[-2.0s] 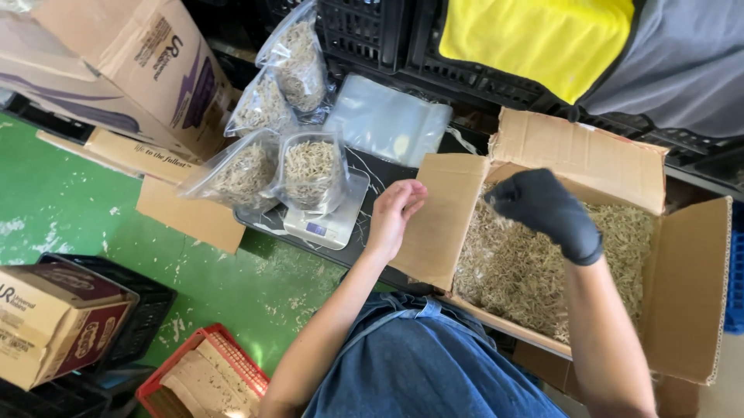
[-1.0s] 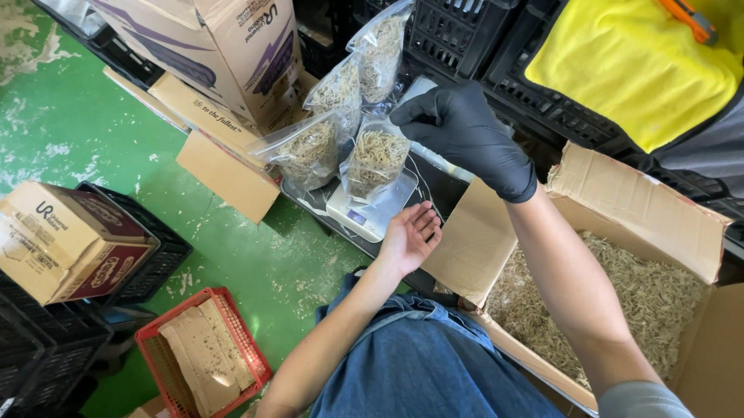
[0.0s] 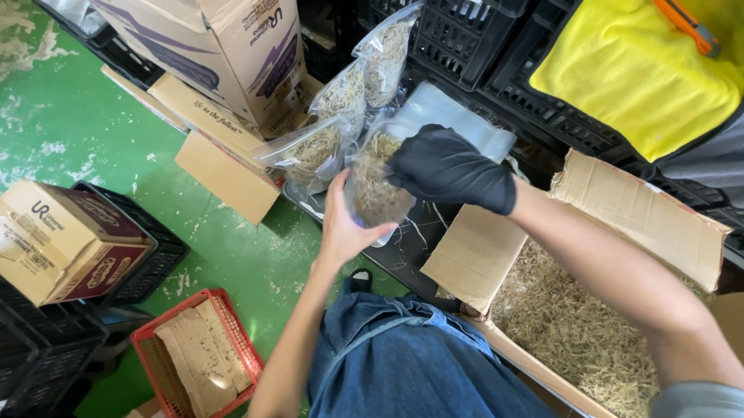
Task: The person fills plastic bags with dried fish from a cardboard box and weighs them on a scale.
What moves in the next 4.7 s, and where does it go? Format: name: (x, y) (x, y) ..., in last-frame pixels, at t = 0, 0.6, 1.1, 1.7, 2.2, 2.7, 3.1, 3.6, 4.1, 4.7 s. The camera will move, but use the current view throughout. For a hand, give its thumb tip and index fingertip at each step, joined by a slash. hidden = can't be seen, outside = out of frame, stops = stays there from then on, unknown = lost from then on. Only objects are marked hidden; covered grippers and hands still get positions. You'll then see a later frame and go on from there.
clear bag of dried fish: (378, 186) (411, 242) (421, 205) (441, 193) (433, 196) (404, 214) (386, 227) (379, 207) (305, 93) outside
left hand: (395, 225)/(348, 170) (438, 243)/(420, 216) (442, 215)/(432, 180) (418, 153)/(424, 149) (418, 179)/(421, 171) (399, 189)/(389, 199) (386, 197)/(377, 208) (346, 200)/(345, 211) (276, 169)/(277, 80) outside
right hand: (388, 183)/(409, 177) (431, 229)/(437, 217) (460, 176)/(430, 156) (484, 132)/(479, 134) (454, 151)/(452, 155) (398, 186)/(399, 177) (397, 198)/(393, 184) (430, 168)/(425, 177) outside/(479, 14) (291, 166)/(296, 104)

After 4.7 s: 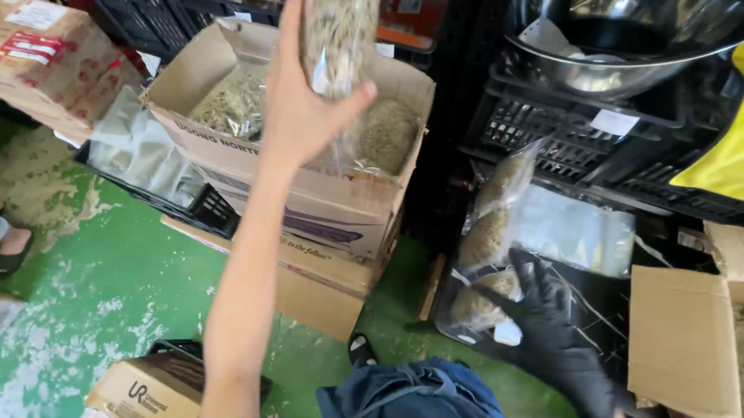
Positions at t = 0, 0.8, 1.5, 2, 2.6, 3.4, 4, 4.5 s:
clear bag of dried fish: (339, 46) (260, 89) stops
clear bag of dried fish: (482, 301) (432, 126) (355, 105) (339, 107) (328, 102) (323, 104) (301, 109) (301, 109)
clear bag of dried fish: (486, 238) (486, 238) (486, 238) (438, 117) (399, 134) (380, 136) (381, 129) (381, 129)
clear bag of dried fish: (509, 180) (509, 180) (509, 180) (509, 180) (509, 180) (509, 180) (501, 185) (377, 63)
left hand: (377, 95)/(310, 0) (377, 139)/(404, 35) (373, 158)/(381, 140) (352, 157)/(366, 124) (333, 151)/(344, 130) (336, 144)/(348, 127) (444, 151)/(438, 141) (345, 58)/(364, 28)
right hand: (486, 341)/(485, 281) outside (496, 260)/(479, 252) outside (388, 37)/(393, 11) (339, 154)/(360, 89) (507, 181)/(530, 174) (374, 225)/(387, 180)

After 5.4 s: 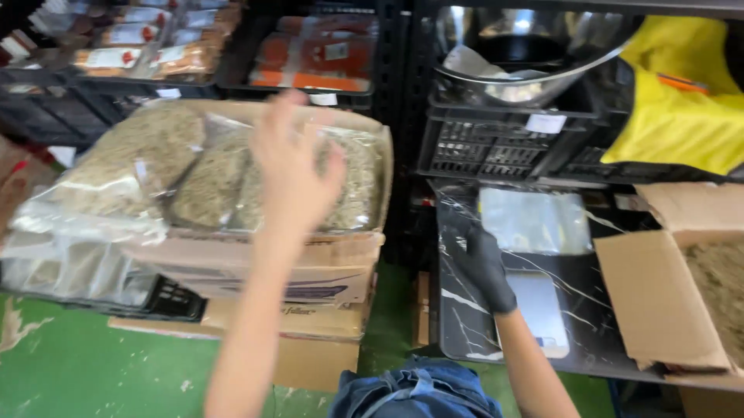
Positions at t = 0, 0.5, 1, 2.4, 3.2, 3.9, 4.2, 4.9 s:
clear zip plastic bag: hidden (548, 209) (655, 226) (643, 267) (690, 264) outside outside outside
left hand: (336, 153)/(333, 124) (532, 284)/(538, 259) (641, 270)/(648, 267) (704, 285)/(695, 286) (700, 301)/(705, 294) (738, 260)/(737, 254) (707, 257)/(708, 261) (668, 284)/(668, 287)
right hand: (448, 239)/(446, 216) (562, 237)/(554, 228) (712, 192)/(707, 200) (681, 286)/(672, 276) outside/(742, 277) outside outside outside

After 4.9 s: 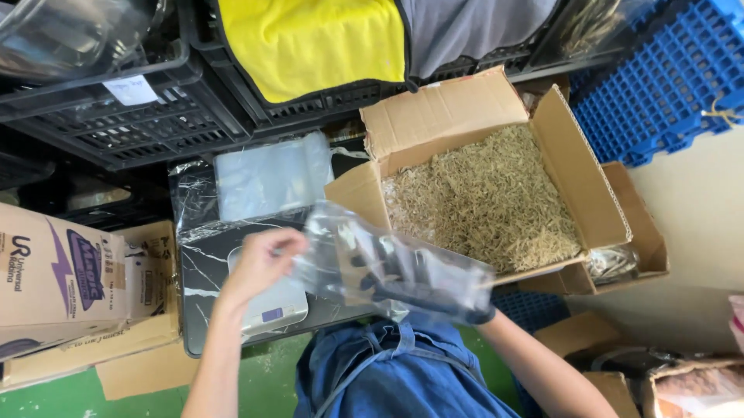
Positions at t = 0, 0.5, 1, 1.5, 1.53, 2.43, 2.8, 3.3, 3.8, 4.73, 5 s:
clear zip plastic bag: (389, 265) (356, 242) (377, 252) (430, 193) (423, 192) (384, 166) (414, 191) (410, 198) (411, 202) (415, 191) (428, 196)
left hand: (300, 249)/(304, 251) (255, 230)/(268, 232) (284, 251)/(289, 256) (327, 214)/(321, 188) (368, 234)/(366, 189) (402, 182)/(329, 119) (422, 196)/(371, 142) (421, 196)/(381, 148) (419, 197)/(380, 151) (435, 203)/(399, 147) (443, 218)/(422, 172)
right hand: (394, 297)/(384, 263) (392, 289)/(400, 251) (411, 307)/(420, 265) (449, 242)/(448, 198) (453, 238)/(450, 192) (478, 184)/(491, 151) (482, 170)/(526, 133) (479, 176)/(518, 141) (476, 171)/(506, 142) (462, 219)/(449, 170) (470, 197)/(454, 172)

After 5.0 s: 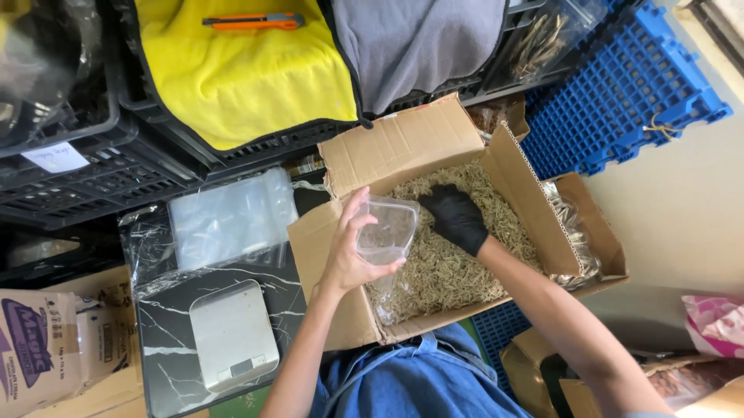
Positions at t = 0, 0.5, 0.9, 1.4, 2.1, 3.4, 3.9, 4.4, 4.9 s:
clear zip plastic bag: (386, 242) (397, 231) (417, 228) (417, 225) (415, 230) (404, 232) (414, 229) (408, 227) (408, 227)
left hand: (402, 261)/(377, 218) (420, 262)/(398, 221) (439, 261)/(422, 222) (440, 256)/(424, 218) (434, 262)/(408, 224) (427, 266)/(398, 222) (436, 263)/(411, 220) (430, 259)/(406, 223) (435, 268)/(415, 223)
right hand: (433, 224)/(416, 199) (463, 233)/(447, 192) (444, 236)/(423, 179) (426, 227)/(421, 189) (433, 212)/(432, 200) (457, 233)/(421, 200) (432, 240)/(411, 197) (432, 216)/(425, 176) (418, 243)/(419, 239)

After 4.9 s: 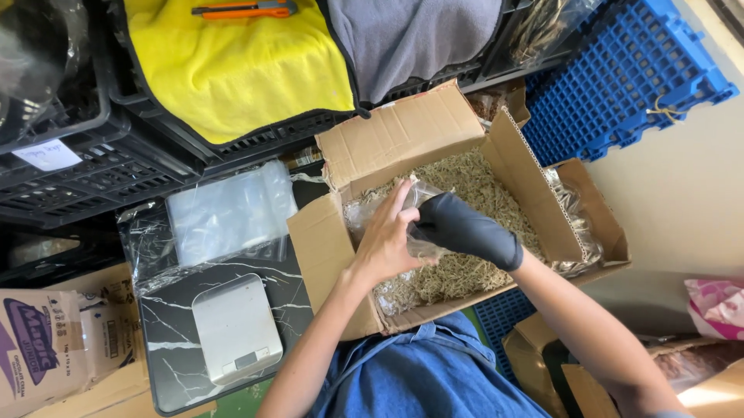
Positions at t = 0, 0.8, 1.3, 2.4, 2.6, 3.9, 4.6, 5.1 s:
clear zip plastic bag: (409, 221) (406, 224) (400, 227) (373, 220) (374, 221) (357, 213) (372, 213) (369, 218)
left hand: (437, 261)/(416, 216) (434, 235)/(419, 208) (423, 243)/(404, 204) (395, 239)/(340, 192) (395, 243)/(343, 198) (377, 224)/(302, 167) (385, 210)/(355, 170) (367, 205)/(357, 206)
right hand: (419, 237)/(420, 232) (418, 222)/(423, 231) (417, 220)/(419, 231) (435, 195)/(427, 172) (409, 216)/(412, 176) (390, 298)/(387, 282) (401, 309)/(369, 267) (423, 274)/(389, 252)

